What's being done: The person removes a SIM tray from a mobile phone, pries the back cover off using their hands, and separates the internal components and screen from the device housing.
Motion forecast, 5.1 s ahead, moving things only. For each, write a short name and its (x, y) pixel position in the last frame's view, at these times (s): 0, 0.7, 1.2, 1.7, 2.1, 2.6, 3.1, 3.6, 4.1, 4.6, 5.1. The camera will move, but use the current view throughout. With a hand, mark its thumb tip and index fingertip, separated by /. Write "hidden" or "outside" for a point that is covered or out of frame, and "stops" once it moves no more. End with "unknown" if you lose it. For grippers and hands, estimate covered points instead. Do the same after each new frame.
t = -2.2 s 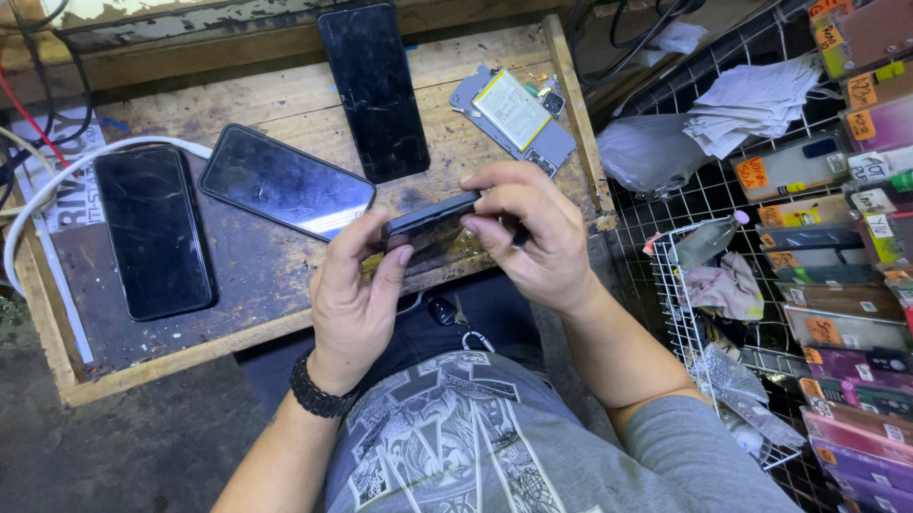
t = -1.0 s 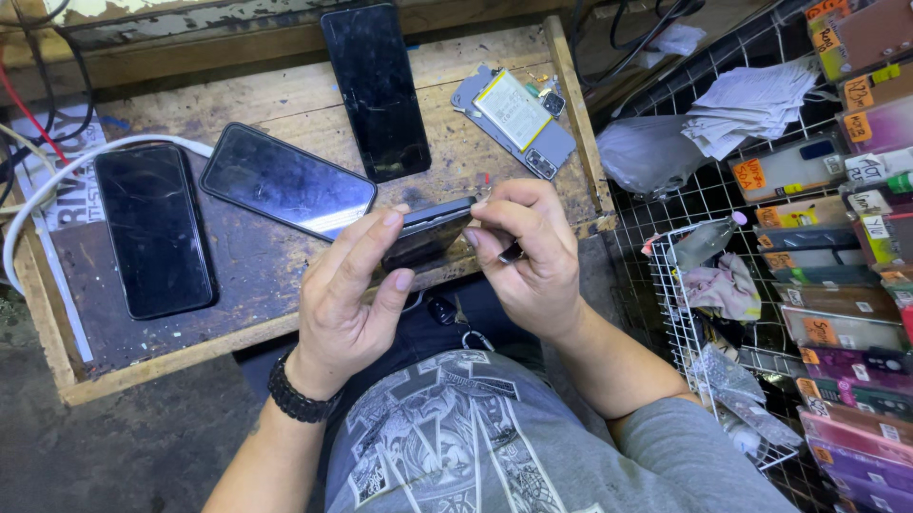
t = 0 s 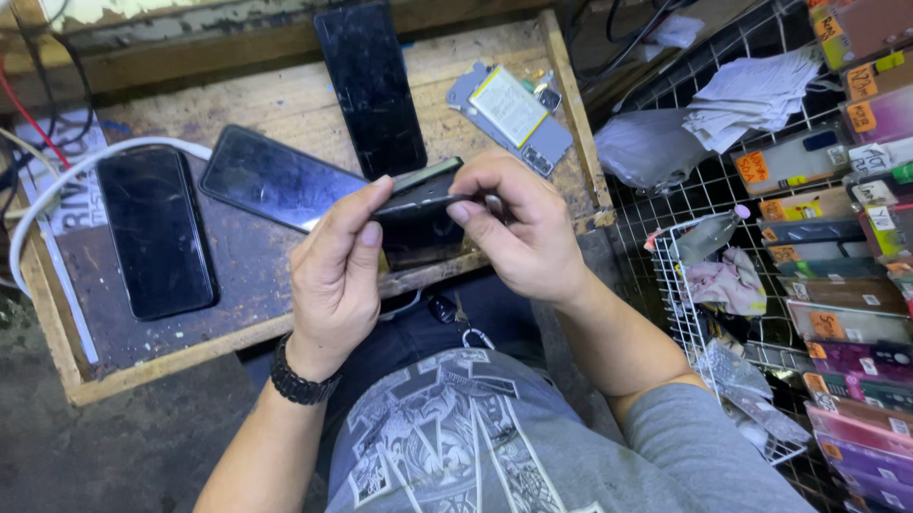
black smartphone with loose screen: (419, 214) (419, 333) (421, 325) (419, 328) (418, 332) (420, 328) (416, 327) (418, 339) (460, 366) (426, 383) (431, 375)
thin metal pry tool: (495, 207) (483, 283) (492, 276) (428, 259) (405, 258) (411, 234) (464, 250) (478, 275) (463, 316) (447, 362) (464, 359)
left hand: (377, 222)/(382, 186) (382, 305)/(388, 282) (397, 321)/(405, 304) (397, 311)/(404, 308) (399, 311)/(399, 306) (399, 313)/(397, 308) (387, 319)/(394, 313) (383, 345)/(387, 331) (430, 415)/(424, 385) (419, 400)/(415, 354) (407, 386)/(403, 383)
right hand: (457, 210)/(461, 198) (446, 296)/(445, 282) (460, 292)/(453, 280) (418, 281)/(410, 269) (410, 276)/(410, 258) (407, 251)/(413, 237) (446, 271)/(431, 257) (443, 295)/(433, 286) (459, 343)/(453, 335) (444, 387)/(441, 375) (473, 374)/(455, 361)

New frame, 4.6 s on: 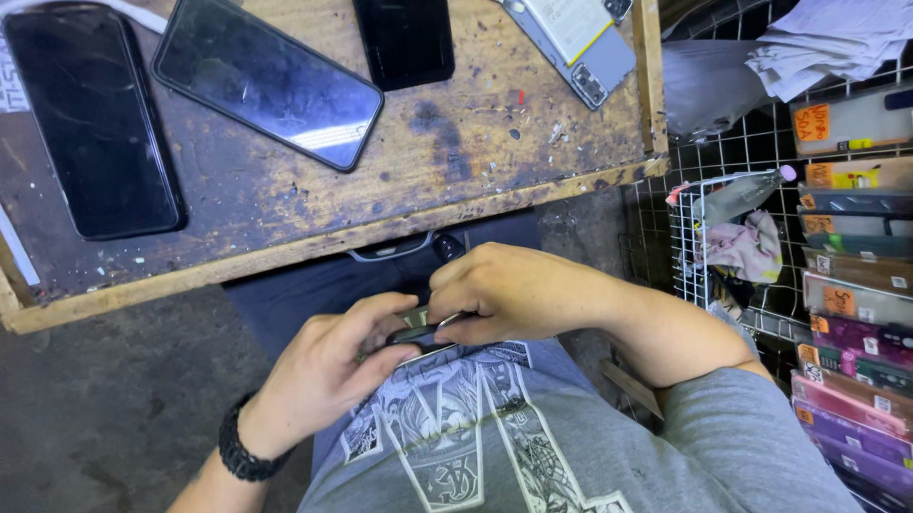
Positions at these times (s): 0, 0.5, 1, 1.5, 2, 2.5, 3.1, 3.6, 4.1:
black smartphone with loose screen: (424, 338) (429, 329) (433, 344) (457, 329) (468, 328) (470, 310) (462, 282) (453, 279) (448, 267)
thin metal pry tool: (449, 319) (469, 316) (476, 322) (484, 320) (498, 300) (527, 256) (531, 243) (517, 240) (522, 231)
left hand: (413, 354)/(413, 303) (402, 338)/(396, 333) (428, 349)/(438, 326) (449, 339)/(432, 329) (461, 328)/(446, 307) (435, 342)/(422, 326) (427, 323)/(420, 308) (416, 311)/(413, 299) (414, 303)/(411, 296)
right hand: (444, 347)/(442, 332) (478, 334)/(459, 317) (485, 334)/(479, 316) (501, 329)/(489, 313) (504, 319)/(496, 302) (507, 280)/(491, 268) (505, 259)/(502, 243) (497, 254)/(492, 240) (507, 241)/(497, 228)

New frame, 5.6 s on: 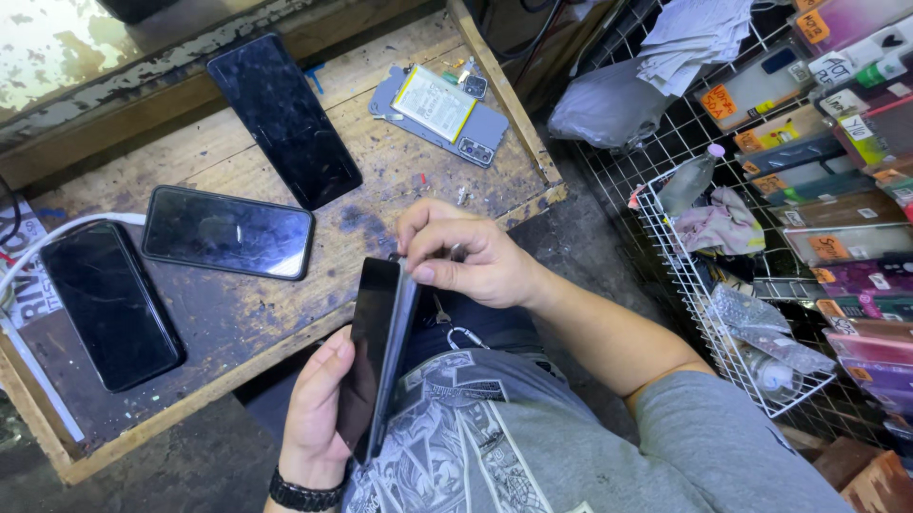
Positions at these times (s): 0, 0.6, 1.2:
black smartphone with loose screen: (377, 356) (381, 342) (376, 327)
left hand: (347, 347)/(376, 325) (357, 325)/(388, 305) (353, 315)/(377, 297)
right hand: (416, 280)/(410, 270) (427, 285)/(417, 278) (426, 306)/(410, 291)

